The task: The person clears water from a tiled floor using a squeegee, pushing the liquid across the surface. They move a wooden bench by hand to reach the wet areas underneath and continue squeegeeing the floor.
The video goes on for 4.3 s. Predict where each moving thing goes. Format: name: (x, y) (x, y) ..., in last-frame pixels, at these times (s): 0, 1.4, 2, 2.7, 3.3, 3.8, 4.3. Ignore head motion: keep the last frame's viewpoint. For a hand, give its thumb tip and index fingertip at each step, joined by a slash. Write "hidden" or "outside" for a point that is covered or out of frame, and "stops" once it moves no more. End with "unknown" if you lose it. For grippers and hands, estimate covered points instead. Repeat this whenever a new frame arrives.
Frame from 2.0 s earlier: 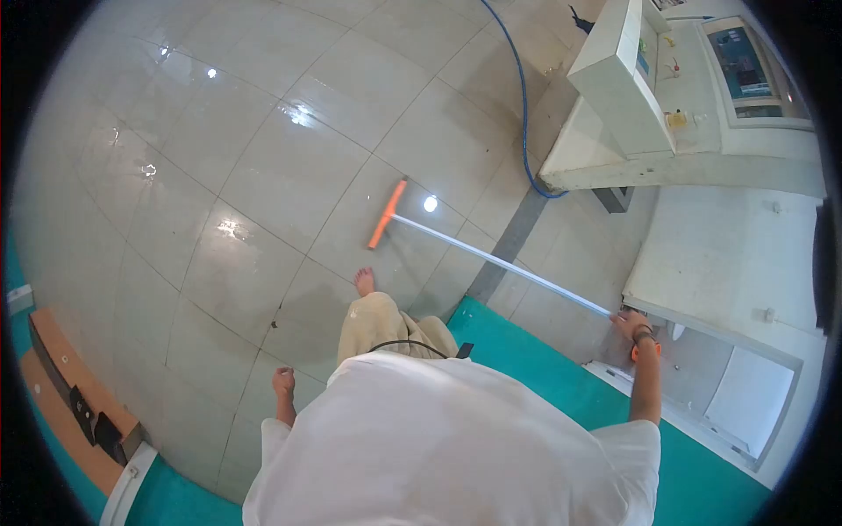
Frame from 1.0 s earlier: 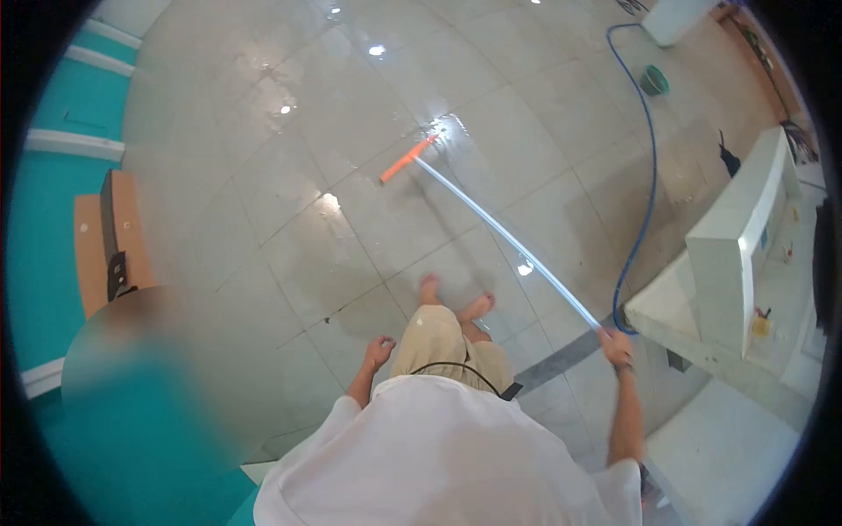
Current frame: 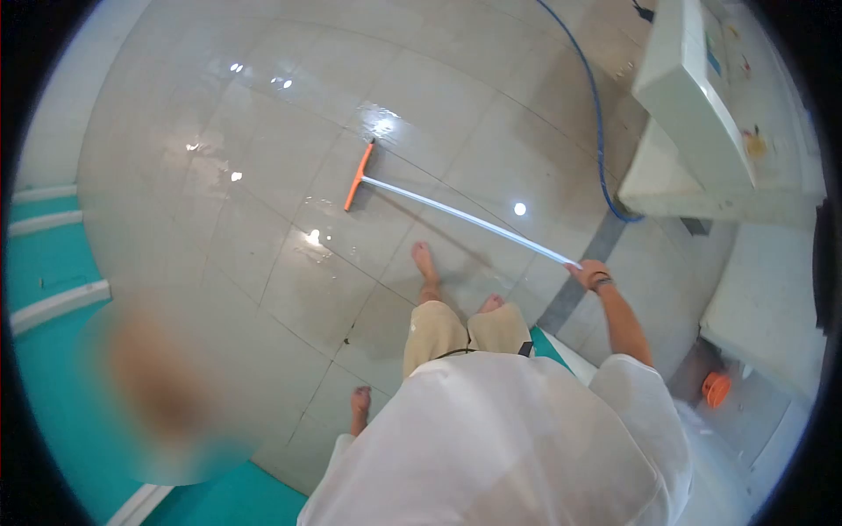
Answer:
orange floor squeegee with long white handle: (460, 214) (663, 121) outside outside outside outside outside
left hand: (368, 383)/(368, 384) (369, 193)/(367, 194) (350, 173)/(352, 179) (283, 60)/(288, 64) (288, 8)/(292, 13) outside outside
right hand: (567, 264)/(582, 269) (732, 80)/(736, 80) outside (435, 7)/(447, 13) outside outside outside

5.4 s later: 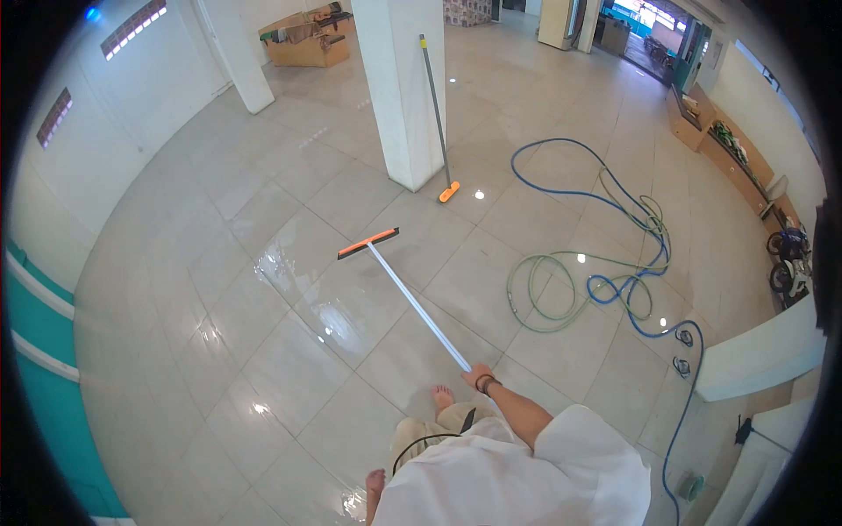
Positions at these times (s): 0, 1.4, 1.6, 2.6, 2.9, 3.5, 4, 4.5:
orange floor squeegee with long white handle: (417, 306) (426, 318) (428, 320) (429, 320) (428, 319) (427, 315) (431, 302) (494, 384)
left hand: (381, 465)/(383, 466) (373, 422)/(372, 424) (371, 418)/(371, 419) (374, 419)/(374, 420) (373, 417)/(374, 418) (374, 417)/(376, 419) (371, 434)/(371, 433) (377, 445)/(377, 445)
right hand: (462, 369)/(471, 371) (475, 382)/(480, 384) (476, 382)/(481, 384) (477, 384)/(483, 383) (476, 381)/(483, 381) (471, 370)/(476, 384) (478, 344)/(489, 357) (564, 448)/(573, 458)

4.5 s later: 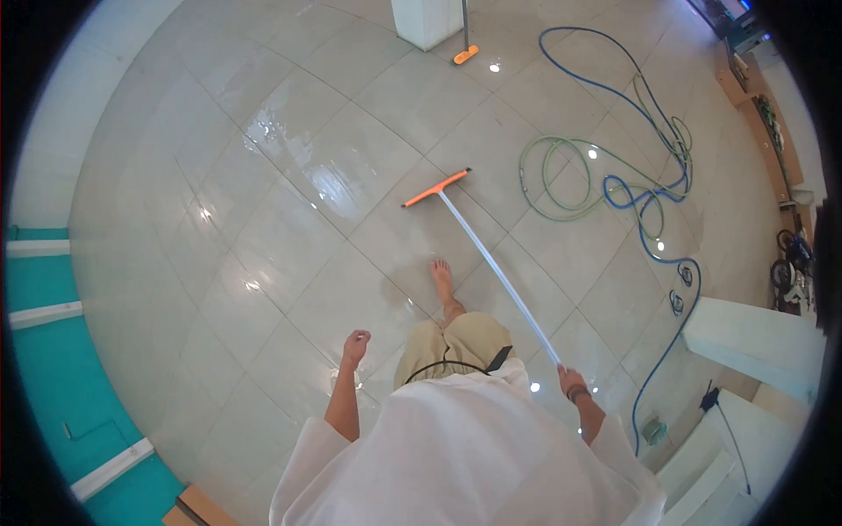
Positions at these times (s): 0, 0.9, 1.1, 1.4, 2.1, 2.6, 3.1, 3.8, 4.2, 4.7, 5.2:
orange floor squeegee with long white handle: (497, 272) (473, 266) (449, 252) (458, 270) (436, 231) (410, 176) (367, 132) outside outside outside outside
left hand: (366, 331)/(366, 330) (384, 390)/(385, 387) (369, 379)/(371, 375) (387, 395)/(388, 393) (339, 331)/(341, 330) (331, 288)/(333, 289) (210, 141)/(214, 143) (243, 100)/(245, 106) (211, 30)/(213, 31) (235, 26)/(236, 29) outside
right hand: (560, 361)/(566, 372) (517, 351)/(523, 361) (492, 313)/(495, 325) (506, 343)/(515, 349) (478, 294)/(485, 304) (440, 204)/(449, 210) (371, 135)/(375, 139) outside outside outside outside

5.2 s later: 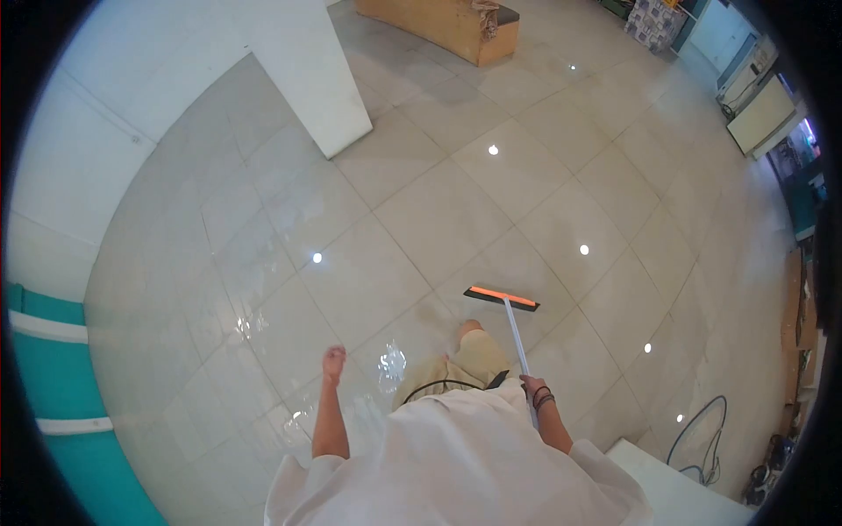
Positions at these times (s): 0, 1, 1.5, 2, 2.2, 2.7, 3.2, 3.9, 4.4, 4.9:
orange floor squeegee with long white handle: (521, 354) (482, 148) (459, 89) (400, 29) (381, 25) (341, 15) (308, 11) (310, 18) (330, 29) (333, 33)
left hand: (341, 346)/(343, 345) (340, 171)/(343, 175) (339, 93)/(340, 96) (357, 77)/(358, 82) (353, 56)/(354, 59) (328, 46)/(330, 50) (313, 8)/(319, 10) (321, 15)/(324, 14) (345, 14)/(350, 12) (350, 7)/(358, 8)
right hand: (521, 370)/(523, 380) (487, 174)/(491, 186) (468, 105)/(475, 111) (407, 33)/(410, 34) (388, 28)/(390, 29) (345, 17)/(346, 19) (312, 18)/(313, 20) (312, 24)/(317, 25) (336, 36)/(343, 37) (344, 39)/(349, 41)

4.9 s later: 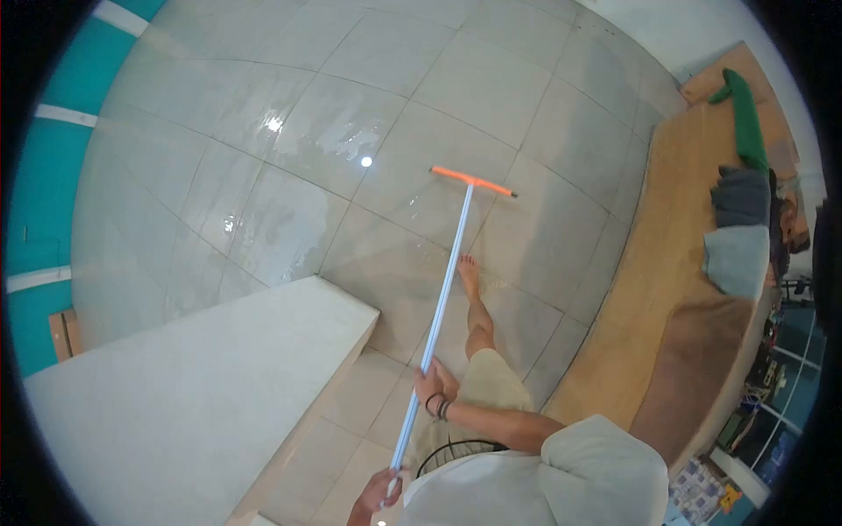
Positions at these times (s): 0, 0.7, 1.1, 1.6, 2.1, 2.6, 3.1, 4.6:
orange floor squeegee with long white handle: (438, 317) (454, 138) (423, 280) (397, 127) (354, 193) (403, 325) (450, 407) (409, 277)
left hand: (392, 468)/(406, 469) (456, 231)/(466, 240) (425, 440)/(435, 451) (427, 217)/(443, 225) (416, 267)/(435, 270) (489, 414)/(506, 413) (522, 506)/(539, 509) (431, 408)/(441, 423)
right hand: (416, 364)/(423, 365) (448, 155)/(461, 156) (418, 339)/(429, 337) (397, 135)/(405, 136) (367, 208)/(376, 200) (421, 342)/(428, 330) (464, 421)/(462, 403) (406, 294)/(419, 292)

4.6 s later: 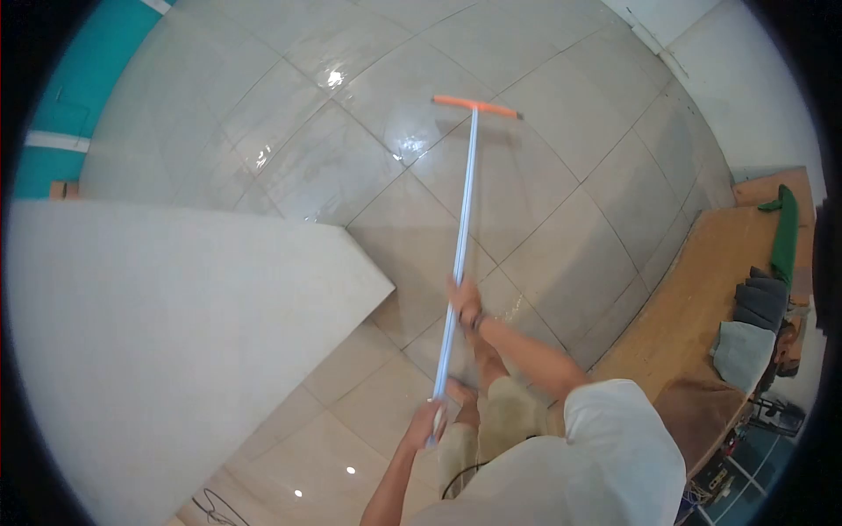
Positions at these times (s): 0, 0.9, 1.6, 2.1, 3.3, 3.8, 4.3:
orange floor squeegee with long white handle: (460, 258) (465, 353) (349, 451) (373, 428) (268, 450) (311, 454) (480, 388)
left hand: (437, 397)/(443, 415) (307, 419)/(310, 413) (243, 416)/(248, 413) (213, 394)/(215, 389) (209, 366)/(212, 363) (212, 363)/(214, 360) (206, 352)/(210, 346)
right hand: (449, 274)/(459, 278) (456, 425)/(453, 429) (319, 504)/(317, 507) (342, 467)/(342, 467) (219, 471)/(217, 471) (247, 480)/(244, 479) (462, 404)/(462, 400)

